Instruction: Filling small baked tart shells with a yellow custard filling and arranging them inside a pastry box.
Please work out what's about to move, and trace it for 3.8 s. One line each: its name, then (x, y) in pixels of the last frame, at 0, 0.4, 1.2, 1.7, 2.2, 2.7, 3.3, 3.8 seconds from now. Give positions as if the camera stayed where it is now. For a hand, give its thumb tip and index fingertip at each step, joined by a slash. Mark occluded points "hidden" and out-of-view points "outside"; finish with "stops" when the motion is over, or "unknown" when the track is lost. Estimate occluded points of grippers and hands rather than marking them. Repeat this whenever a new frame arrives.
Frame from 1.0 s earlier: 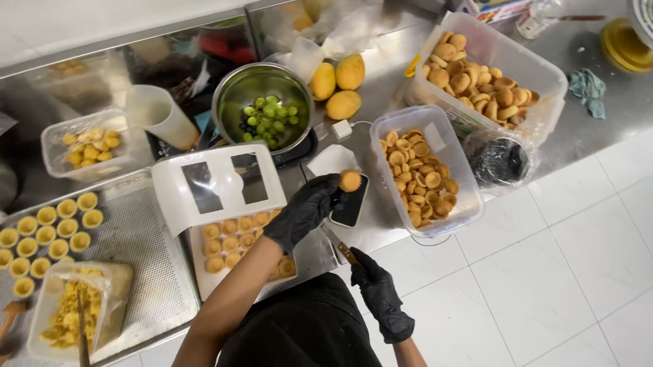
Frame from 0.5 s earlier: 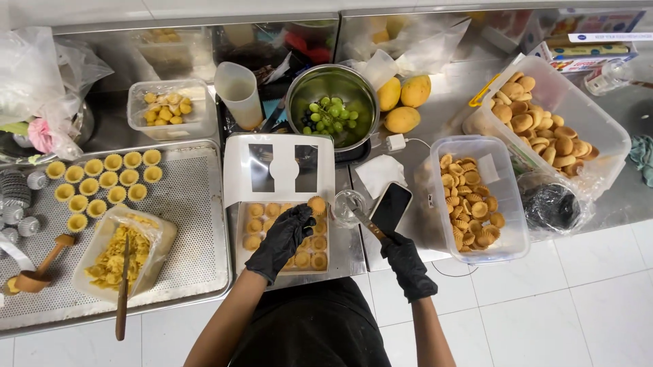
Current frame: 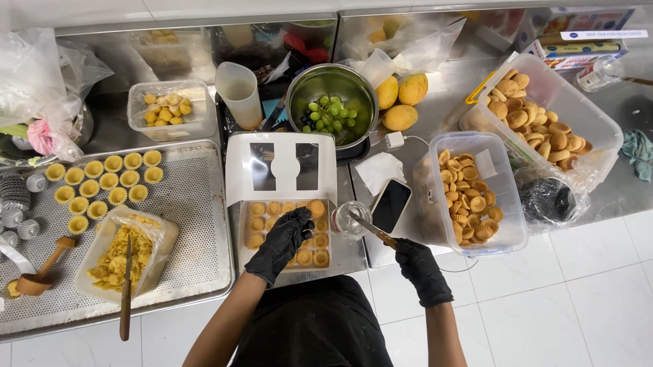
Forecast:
small baked tart shell: (316, 209) (328, 214) (357, 217) (371, 220) (243, 267) (244, 258) (246, 258) (239, 260)
metal spatula with wooden handle: (377, 232) (393, 241) (394, 261) (386, 252) (369, 239) (363, 236) (366, 235) (360, 233)
left hand: (301, 218)/(307, 212) (313, 221)/(319, 217) (348, 220)/(351, 220) (358, 234)/(361, 225) (246, 288)/(249, 268) (246, 275)/(247, 271) (245, 273)/(244, 267) (236, 240)/(224, 231)
right hand: (401, 243)/(392, 244) (419, 258)/(408, 254) (411, 283)/(403, 273) (399, 274)/(397, 261) (383, 262)/(386, 247) (379, 261)/(381, 246) (380, 254)/(382, 242) (375, 243)/(376, 229)

